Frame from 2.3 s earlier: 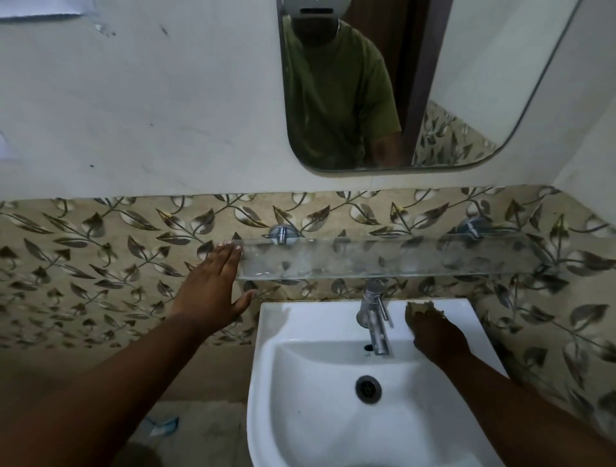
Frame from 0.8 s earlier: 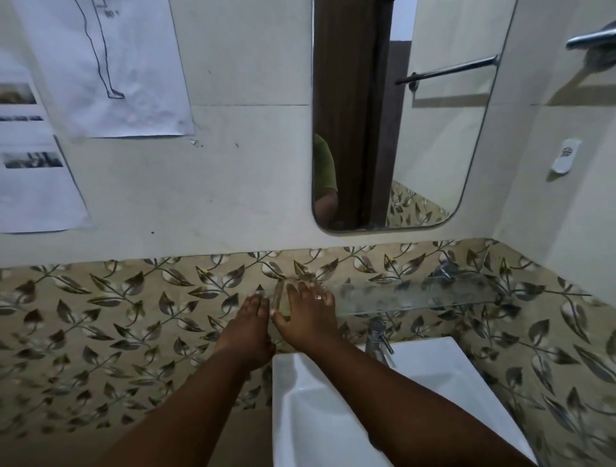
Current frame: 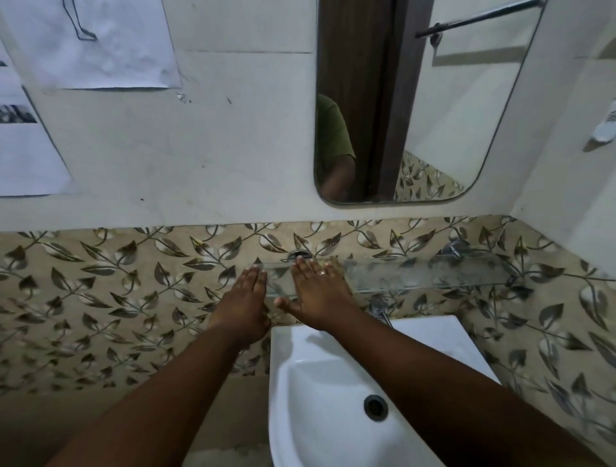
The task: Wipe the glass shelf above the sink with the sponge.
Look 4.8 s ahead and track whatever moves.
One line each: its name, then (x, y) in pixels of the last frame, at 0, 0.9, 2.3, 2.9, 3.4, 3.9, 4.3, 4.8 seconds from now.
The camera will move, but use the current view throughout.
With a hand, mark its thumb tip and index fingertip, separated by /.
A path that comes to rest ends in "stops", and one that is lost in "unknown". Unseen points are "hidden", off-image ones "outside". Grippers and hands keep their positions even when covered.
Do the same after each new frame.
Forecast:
olive-green cloth sponge: (325, 272) (339, 273) (378, 273) (394, 271) (390, 270) (405, 262) (450, 266) (475, 270)
left hand: (272, 310)/(260, 267) (277, 313)/(260, 269) (272, 315)/(260, 272) (281, 305)/(265, 265) (277, 308)/(264, 265) (275, 315)/(261, 271) (276, 321)/(262, 275) (277, 323)/(260, 280)
right hand: (274, 299)/(295, 261) (287, 300)/(306, 263) (341, 309)/(352, 272) (361, 305)/(367, 268) (351, 303)/(362, 265) (365, 279)/(381, 256) (413, 279)/(420, 257) (436, 290)/(440, 262)

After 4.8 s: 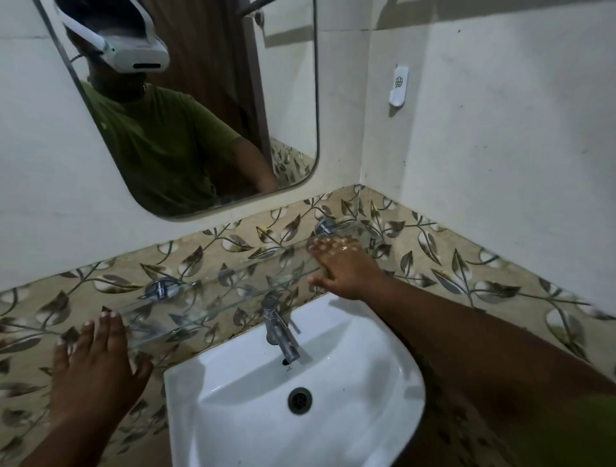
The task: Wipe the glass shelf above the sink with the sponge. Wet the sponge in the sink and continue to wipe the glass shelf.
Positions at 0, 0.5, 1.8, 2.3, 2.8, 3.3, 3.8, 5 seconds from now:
olive-green cloth sponge: (337, 245) (324, 248) (354, 232) (309, 265) (310, 370) (229, 383) (161, 327) (210, 319)
left hand: (148, 374)/(113, 332) (147, 363)/(109, 324) (156, 371)/(116, 331) (149, 378)/(117, 334) (145, 375)/(112, 330) (158, 348)/(114, 311) (143, 353)/(117, 312) (148, 352)/(118, 311)
right hand: (305, 277)/(310, 245) (294, 276)/(297, 247) (318, 247)/(331, 235) (306, 282)/(288, 266) (322, 353)/(313, 340) (245, 348)/(214, 363) (207, 312)/(149, 314) (255, 294)/(210, 297)

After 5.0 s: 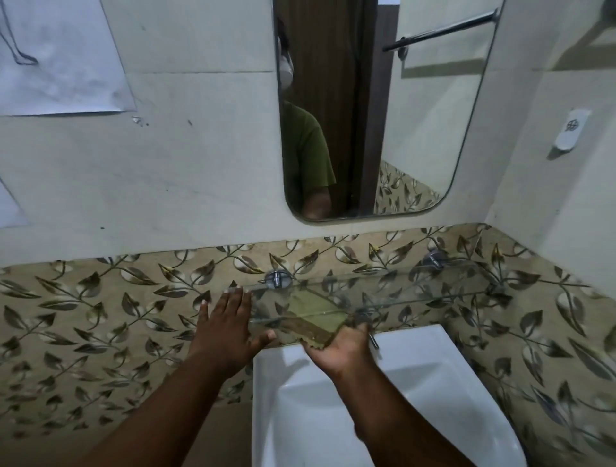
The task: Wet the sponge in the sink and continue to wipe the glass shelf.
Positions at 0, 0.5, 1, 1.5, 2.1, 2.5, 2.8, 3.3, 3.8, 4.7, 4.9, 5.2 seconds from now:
olive-green cloth sponge: (315, 318) (316, 314) (340, 299) (366, 300) (384, 299) (416, 292) (438, 309) (457, 307) (469, 301) (433, 296) (433, 302) (384, 313)
right hand: (359, 307)/(317, 298) (362, 307)/(322, 299) (389, 300)/(347, 291) (417, 298)/(371, 291) (436, 293)/(387, 284) (466, 304)/(428, 284) (496, 314)/(424, 296) (502, 297)/(458, 294) (525, 320)/(473, 292) (489, 305)/(444, 290) (484, 313)/(441, 292) (437, 297)/(381, 297)

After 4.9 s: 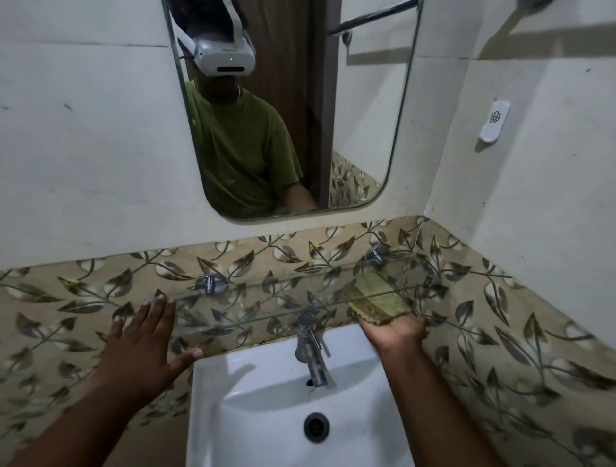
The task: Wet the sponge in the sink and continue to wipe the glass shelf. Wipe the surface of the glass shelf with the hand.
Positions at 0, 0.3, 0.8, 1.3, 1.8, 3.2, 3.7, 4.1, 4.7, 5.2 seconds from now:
olive-green cloth sponge: (375, 299) (323, 316) (251, 276) (219, 310) (240, 309) (146, 313) (178, 312) (234, 304) (243, 304) (269, 291)
left hand: (198, 346)/(168, 306) (199, 347)/(169, 303) (197, 363)/(166, 297) (186, 353)/(166, 297) (180, 348)/(166, 299) (174, 399)/(178, 346) (169, 414)/(167, 353) (170, 410)/(182, 342) (182, 400)/(183, 346) (181, 385)/(178, 345)
right hand: (422, 308)/(383, 288) (374, 295)/(321, 299) (244, 281)/(238, 269) (209, 343)/(202, 309) (224, 346)/(220, 312) (116, 317)/(141, 326) (153, 324)/(160, 304) (210, 309)/(218, 294) (221, 317)/(229, 299) (251, 307)/(251, 291)

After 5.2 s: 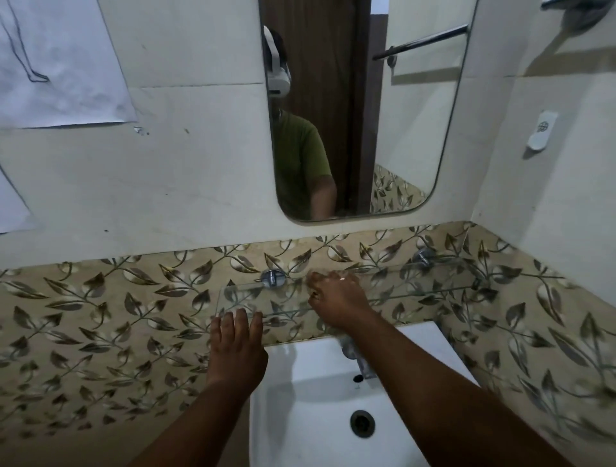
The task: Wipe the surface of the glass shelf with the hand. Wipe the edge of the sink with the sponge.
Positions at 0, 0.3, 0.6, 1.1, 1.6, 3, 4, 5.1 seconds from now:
olive-green cloth sponge: (325, 284) (359, 296) (342, 284) (368, 278) (377, 302) (410, 275) (440, 397) (408, 339)
left hand: (252, 359)/(248, 326) (252, 359)/(249, 325) (259, 356)/(252, 324) (257, 354)/(248, 322) (253, 348)/(247, 318) (253, 348)/(243, 318) (250, 341)/(245, 311) (254, 340)/(242, 314)
right hand: (311, 296)/(309, 284) (346, 307)/(337, 293) (331, 300)/(326, 286) (359, 284)/(360, 285) (367, 297)/(359, 297) (394, 279)/(398, 268) (443, 373)/(430, 377) (410, 324)/(419, 326)

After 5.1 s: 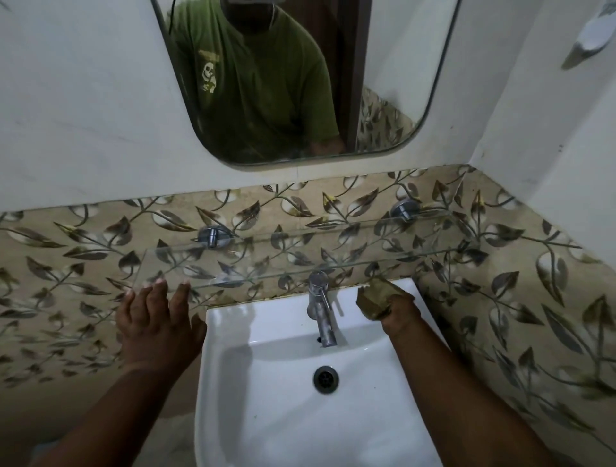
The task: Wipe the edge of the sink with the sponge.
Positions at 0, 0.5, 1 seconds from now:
olive-green cloth sponge: (381, 299) (381, 308) (381, 319)
left hand: (186, 313)/(171, 284) (187, 315)/(172, 286) (182, 339)/(179, 294)

